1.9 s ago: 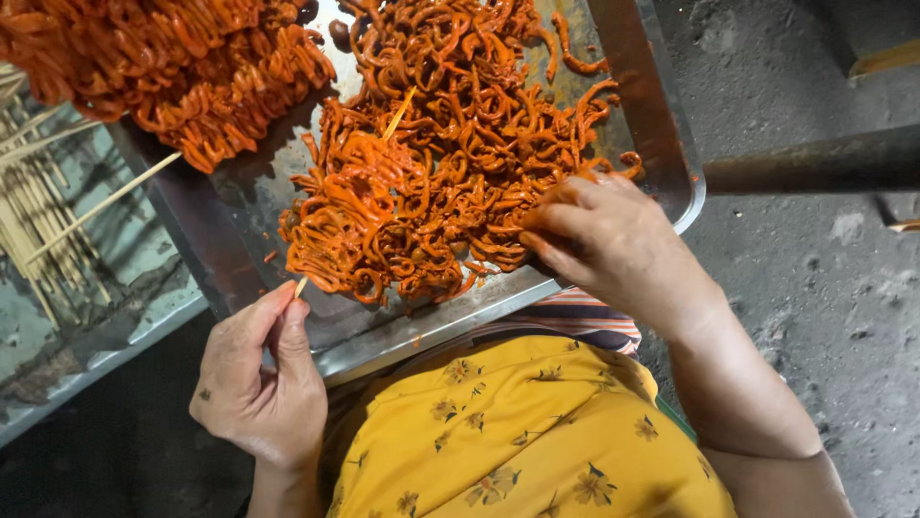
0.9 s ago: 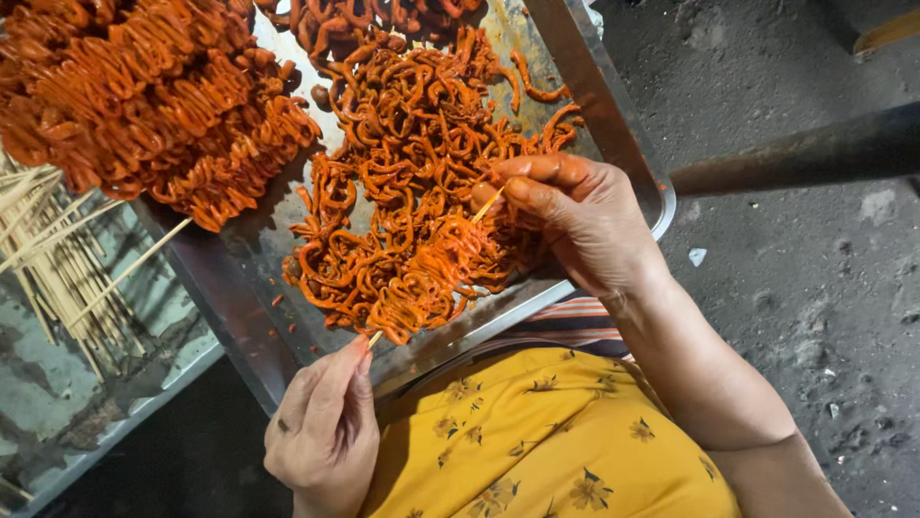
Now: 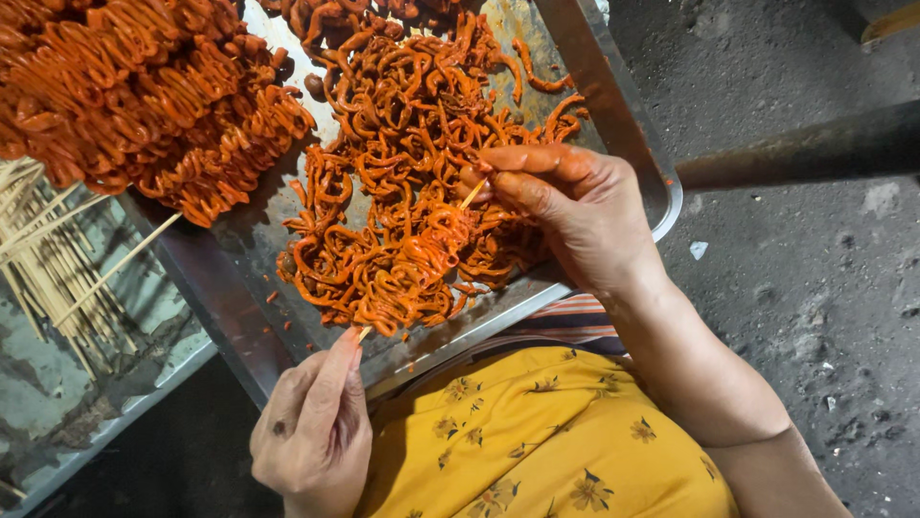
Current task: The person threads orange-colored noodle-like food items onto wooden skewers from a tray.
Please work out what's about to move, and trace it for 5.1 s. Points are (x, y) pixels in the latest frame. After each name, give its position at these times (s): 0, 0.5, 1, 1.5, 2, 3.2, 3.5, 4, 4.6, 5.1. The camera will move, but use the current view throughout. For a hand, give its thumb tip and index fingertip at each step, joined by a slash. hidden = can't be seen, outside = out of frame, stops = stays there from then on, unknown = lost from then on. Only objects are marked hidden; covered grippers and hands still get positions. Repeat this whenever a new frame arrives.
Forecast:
orange noodle-like strand: (479, 170) (469, 166) (498, 160) (493, 174) (484, 184) (473, 185) (475, 188) (461, 197) (468, 191) (476, 189)
left hand: (351, 346)/(345, 334) (350, 351)/(339, 340) (348, 351)/(338, 341) (349, 349)/(340, 339) (347, 347)/(337, 335) (339, 343)/(327, 333) (342, 345)/(326, 334) (330, 338)/(316, 328) (332, 346)/(320, 334) (332, 348)/(320, 335)
right hand: (509, 182)/(495, 154) (506, 195)/(500, 158) (533, 144)/(504, 166) (536, 167)/(523, 157) (525, 179)/(528, 164) (521, 186)/(504, 164) (524, 188)/(505, 169) (500, 199)/(481, 186) (499, 194)/(463, 169) (518, 180)/(502, 168)

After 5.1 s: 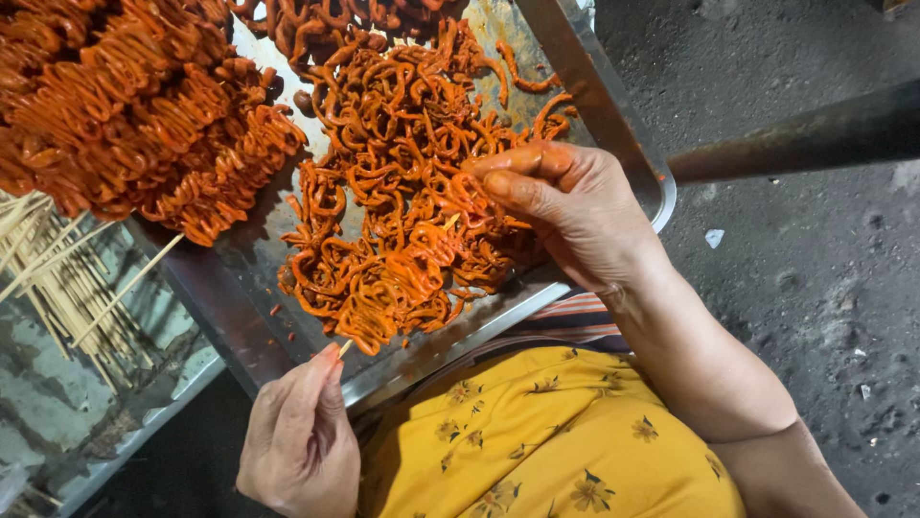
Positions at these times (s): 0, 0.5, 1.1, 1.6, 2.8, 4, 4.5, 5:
wooden skewer threaded with orange strands: (407, 275) (407, 279) (419, 283) (396, 264) (420, 270) (426, 280) (420, 274) (419, 274)
orange noodle-like strand: (466, 197) (460, 201) (459, 232) (435, 217) hidden hidden hidden hidden
right hand: (507, 186)/(491, 174) (496, 199)/(488, 182) (490, 218)/(482, 201) (486, 243)/(469, 207) (516, 176)/(502, 162) (512, 197)/(449, 178) (521, 181)/(502, 169) (514, 197)/(504, 175)

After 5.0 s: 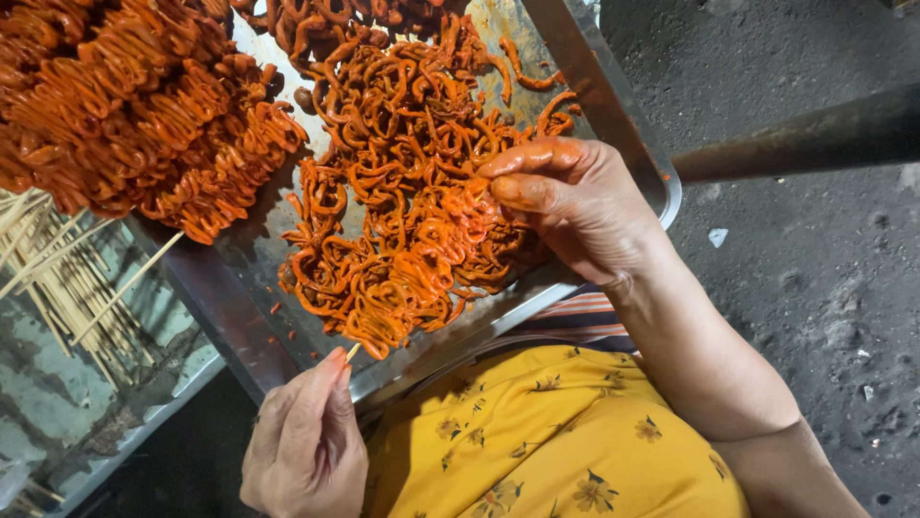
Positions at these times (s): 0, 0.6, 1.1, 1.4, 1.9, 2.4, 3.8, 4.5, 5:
wooden skewer threaded with orange strands: (418, 269) (414, 269) (412, 268) (412, 259) (419, 259) (418, 260) (418, 262) (405, 245) (316, 235)
left hand: (341, 364)/(329, 354) (340, 373)/(330, 360) (344, 375)/(333, 359) (342, 357)/(328, 346) (341, 357)/(328, 348) (342, 357)/(332, 352) (356, 351)/(341, 345) (337, 344)/(327, 338) (296, 351)/(280, 340)
right hand: (517, 191)/(507, 168) (501, 202)/(497, 176) (496, 214)/(482, 183) (507, 202)/(489, 172) (498, 163)/(479, 152) (502, 179)/(486, 152) (484, 198)/(471, 173) (514, 200)/(503, 120) (547, 232)/(547, 206)

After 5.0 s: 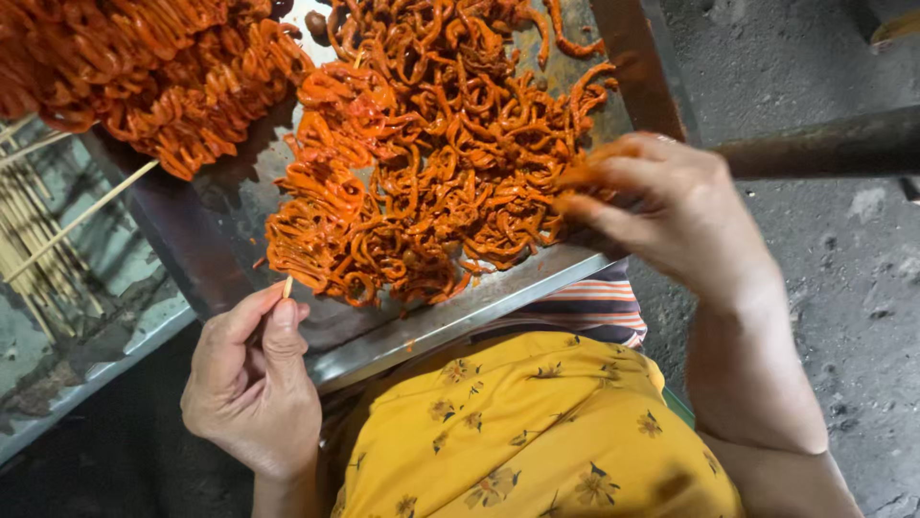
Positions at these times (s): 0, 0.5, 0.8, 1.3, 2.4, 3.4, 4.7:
wooden skewer threaded with orange strands: (325, 176) (329, 178) (334, 182) (421, 220) (355, 197) (344, 193) (341, 192)
left hand: (289, 302)/(273, 288) (288, 299)/(278, 292) (290, 299)/(282, 293) (340, 315)/(327, 305) (296, 307)/(276, 293) (291, 307)/(272, 295) (285, 308)/(266, 296)
right hand: (574, 203)/(579, 176) (598, 178)/(592, 159) (611, 169)/(610, 149) (582, 146)/(569, 127) (560, 188)/(564, 166) (539, 154)/(539, 128) (579, 164)/(569, 144)

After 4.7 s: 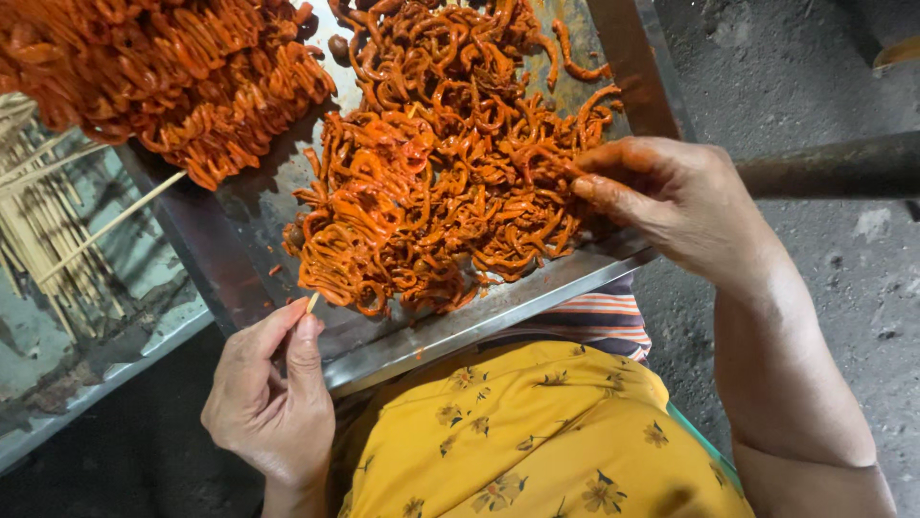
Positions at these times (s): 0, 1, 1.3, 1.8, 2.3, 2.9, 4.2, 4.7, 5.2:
wooden skewer threaded with orange strands: (362, 209) (378, 210) (381, 213) (383, 211) (378, 210) (373, 204) (368, 209) (341, 199) (338, 206)
right hand: (588, 185)/(578, 167) (598, 195)/(598, 157) (546, 280)/(548, 256) (604, 203)/(598, 181) (621, 162)/(634, 124) (502, 272)/(478, 240) (476, 218)/(448, 173) (559, 236)/(504, 202) (599, 208)/(587, 177)

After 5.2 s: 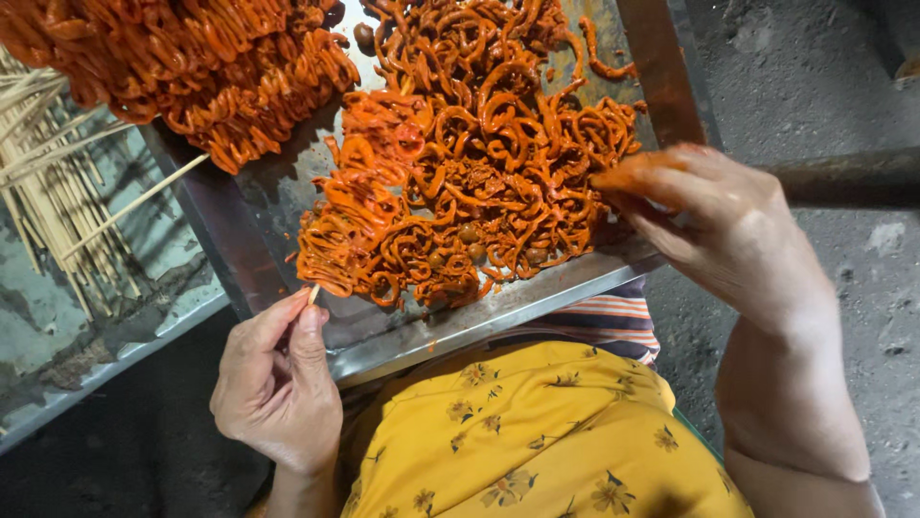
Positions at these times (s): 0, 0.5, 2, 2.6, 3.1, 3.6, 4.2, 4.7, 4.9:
wooden skewer threaded with orange strands: (358, 193) (377, 195) (366, 195) (360, 201) (363, 201) (360, 201) (373, 201) stops
right hand: (621, 206)/(611, 175) (531, 121)/(522, 94) (671, 178)/(648, 150) (611, 266)/(594, 234) (574, 201)/(565, 173) (638, 226)/(617, 211) (579, 265)/(573, 213) (571, 181)/(580, 152) (603, 175)/(608, 156)

